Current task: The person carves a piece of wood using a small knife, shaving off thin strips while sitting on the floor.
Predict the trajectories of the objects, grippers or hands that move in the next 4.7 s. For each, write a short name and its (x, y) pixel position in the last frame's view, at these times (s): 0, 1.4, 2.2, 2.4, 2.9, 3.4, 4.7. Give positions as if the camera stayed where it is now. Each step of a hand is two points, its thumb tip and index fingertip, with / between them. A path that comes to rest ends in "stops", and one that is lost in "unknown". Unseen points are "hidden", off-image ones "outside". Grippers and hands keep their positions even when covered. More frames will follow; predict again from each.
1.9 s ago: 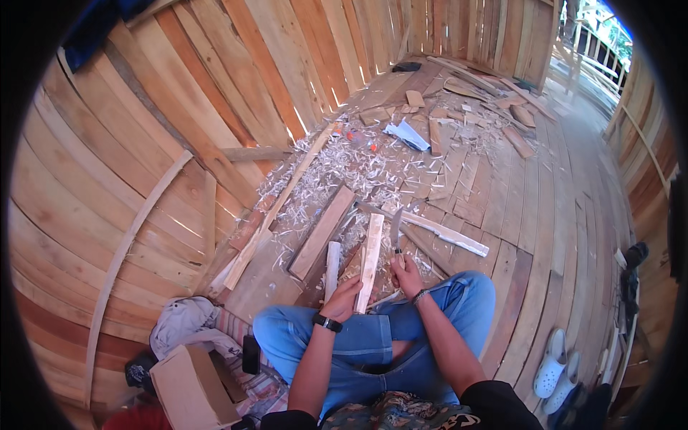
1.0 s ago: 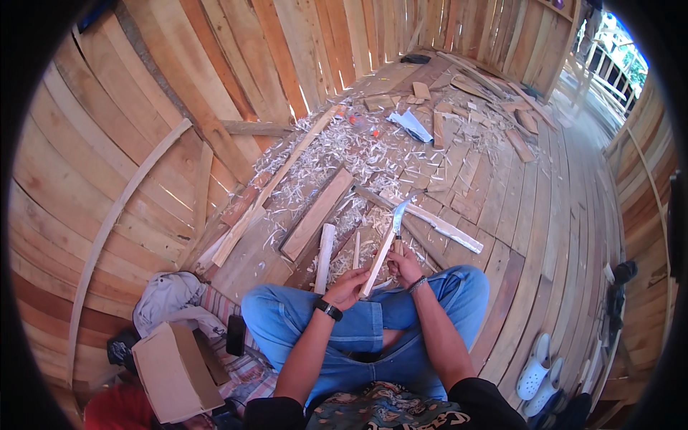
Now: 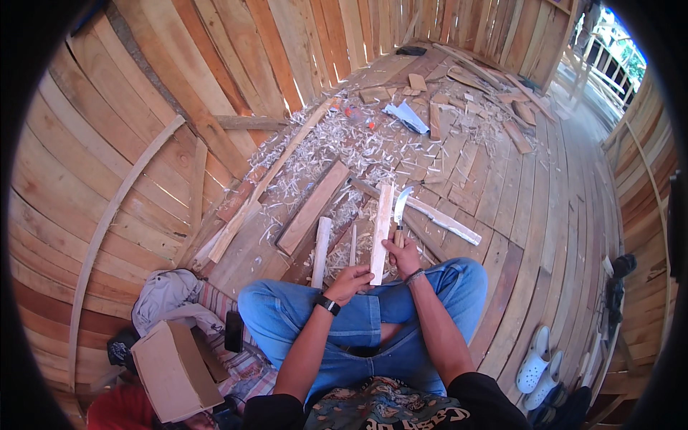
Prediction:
pale squared wooden stick: (382, 234) (370, 248) (360, 248) (366, 246) stops
curved knife with wooden handle: (399, 219) (384, 233) (386, 250) (387, 260) (382, 252) stops
left hand: (372, 275)/(378, 271) (369, 262)/(364, 246) (352, 249)/(350, 237) (362, 245)/(360, 234) (367, 244)/(366, 234) (367, 244)/(364, 234) (364, 249)/(362, 238)
right hand: (383, 241)/(386, 239) (375, 247)/(378, 250) (394, 269)/(386, 274) (390, 280)/(386, 286) (388, 271)/(384, 276) stops

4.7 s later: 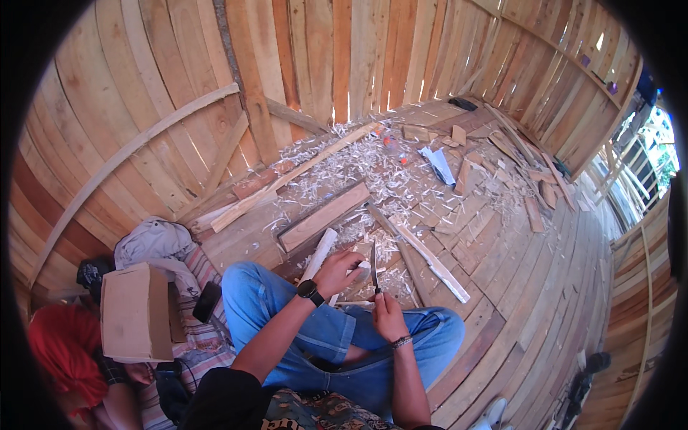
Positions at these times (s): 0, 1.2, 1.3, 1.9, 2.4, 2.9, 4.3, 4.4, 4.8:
pale squared wooden stick: (362, 268) (359, 266) (360, 267) (359, 269) (358, 262) (365, 272) (336, 296) (336, 284) (328, 285)
curved knife with wooden handle: (374, 275) (372, 278) (372, 278) (370, 280) (369, 276) (368, 282) (374, 285) (379, 283) (345, 279)
left hand: (360, 270)/(362, 259) (359, 271)/(360, 260) (360, 271)/(360, 260) (359, 275)/(360, 262) (356, 266)/(358, 254) (355, 271)/(356, 258) (312, 311)/(317, 291) (313, 295)/(314, 279) (331, 279)/(325, 270)
right hand: (378, 295)/(371, 304) (373, 293)/(376, 300) (374, 295)/(376, 301) (373, 297)/(375, 303) (371, 290)/(373, 297) (370, 296)/(373, 301) (373, 302)/(377, 308) (373, 299)/(379, 305) (330, 303)/(343, 294)

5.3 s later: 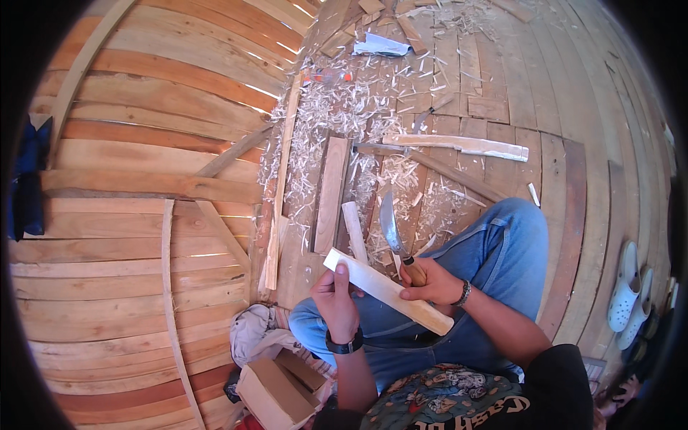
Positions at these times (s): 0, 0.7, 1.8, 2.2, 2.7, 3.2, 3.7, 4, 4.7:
pale squared wooden stick: (388, 290) (391, 260) (355, 228) (353, 232) (379, 253) (418, 275) (390, 236) (396, 235) (415, 253)
curved knife with wooden handle: (398, 245) (406, 230) (426, 208) (451, 188) (482, 175) (479, 173) (431, 205) (435, 201) (447, 196)
left hand: (338, 265)/(353, 269) (398, 266)/(388, 259) (348, 228)/(343, 220) (339, 238)/(336, 228) (357, 289)/(342, 276) (403, 340)/(408, 288) (416, 279)/(390, 252) (421, 284)/(396, 257) (441, 297)/(410, 266)
right hand: (398, 298)/(408, 283) (409, 270)/(413, 268) (412, 257)/(424, 246) (425, 233)/(440, 223) (443, 208)/(460, 204) (442, 208)/(458, 200) (416, 253)/(427, 242) (418, 253)/(430, 241) (421, 244)/(436, 233)

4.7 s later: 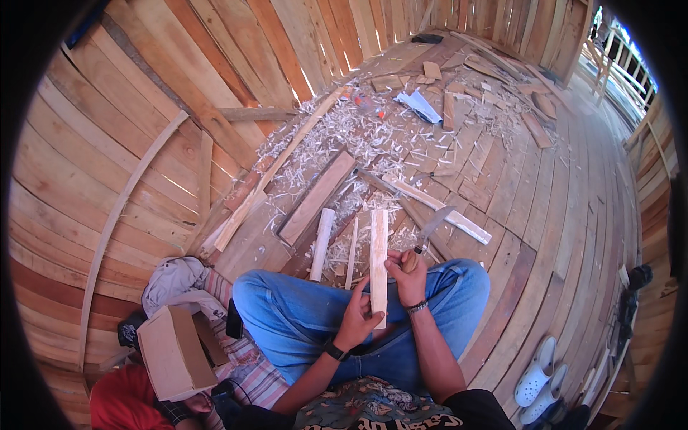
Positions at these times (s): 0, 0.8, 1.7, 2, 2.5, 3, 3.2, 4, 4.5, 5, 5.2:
pale squared wooden stick: (378, 269) (381, 275) (343, 244) (347, 243) (351, 242) (347, 246) (346, 249) (347, 260) (342, 257) (347, 264) (343, 264)
curved knife with wooden handle: (424, 235) (426, 236) (363, 238) (368, 237) (372, 234) (371, 234) (368, 245) (365, 249) (362, 251) (368, 240) (362, 254)
left hand: (385, 314)/(368, 278) (382, 321)/(375, 281) (349, 289)/(346, 274) (352, 287)/(350, 273) (359, 286)/(356, 275) (354, 289)/(350, 279) (354, 287)/(350, 281) (354, 300)/(349, 292) (349, 298)/(346, 287) (349, 309)/(344, 303) (348, 308)/(342, 301)
right hand: (387, 264)/(402, 260) (390, 260)/(402, 259) (371, 252)/(386, 246) (375, 248)/(388, 247) (376, 244)/(391, 242) (377, 244)/(392, 243) (373, 252)/(387, 251) (373, 252)/(388, 250) (372, 252)/(387, 251) (369, 251)/(386, 248) (367, 261)/(381, 254)

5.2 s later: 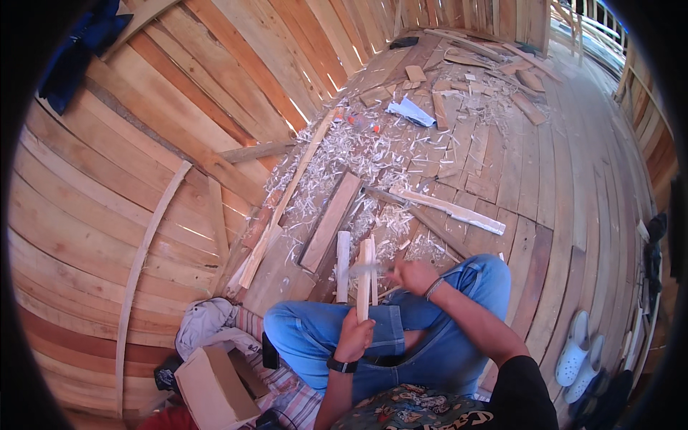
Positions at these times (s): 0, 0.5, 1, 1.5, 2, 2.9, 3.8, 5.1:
pale squared wooden stick: (364, 283) (354, 275) (387, 284) (367, 276) (365, 271) (368, 272) (371, 276) (392, 269)
curved knife with wooden handle: (382, 269) (406, 231) (402, 239) (389, 259) (378, 273) (377, 260) (385, 262) (407, 232)
left hand: (377, 323)/(370, 317) (371, 314)/(359, 311) (394, 317)/(394, 314) (371, 299)/(383, 299) (370, 297)/(382, 300) (368, 299)/(379, 300) (369, 303)/(380, 304) (380, 306)/(402, 307)
right hand: (388, 275)/(400, 266) (403, 245)/(405, 260) (394, 266)/(391, 263) (393, 269)/(400, 265) (389, 276)/(399, 270) (386, 268)/(398, 263) (391, 268)/(405, 264) (399, 253)/(409, 263)

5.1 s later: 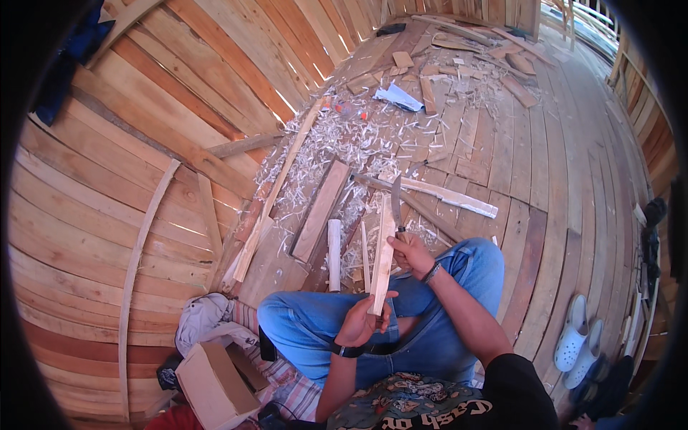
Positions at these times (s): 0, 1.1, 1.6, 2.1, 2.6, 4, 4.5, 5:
pale squared wooden stick: (383, 255) (369, 256) (371, 244) (378, 239) (384, 238) (371, 239) stops
curved knife with wooden handle: (397, 217) (383, 230) (395, 220) (396, 220) (402, 219) (387, 241) stops
left hand: (372, 293)/(394, 294) (371, 269)/(359, 255) (376, 248)/(368, 245) (379, 247)/(376, 241) (384, 252)/(378, 241) (377, 244)/(364, 236) (380, 244)/(368, 235) (382, 242)/(370, 236)
right hand: (389, 239)/(399, 248) (382, 246)/(381, 258) (384, 245)/(384, 244) (388, 242)/(388, 239) (392, 238)/(392, 236) (399, 255)/(402, 260) (396, 257)/(404, 258) (397, 253)/(405, 254)

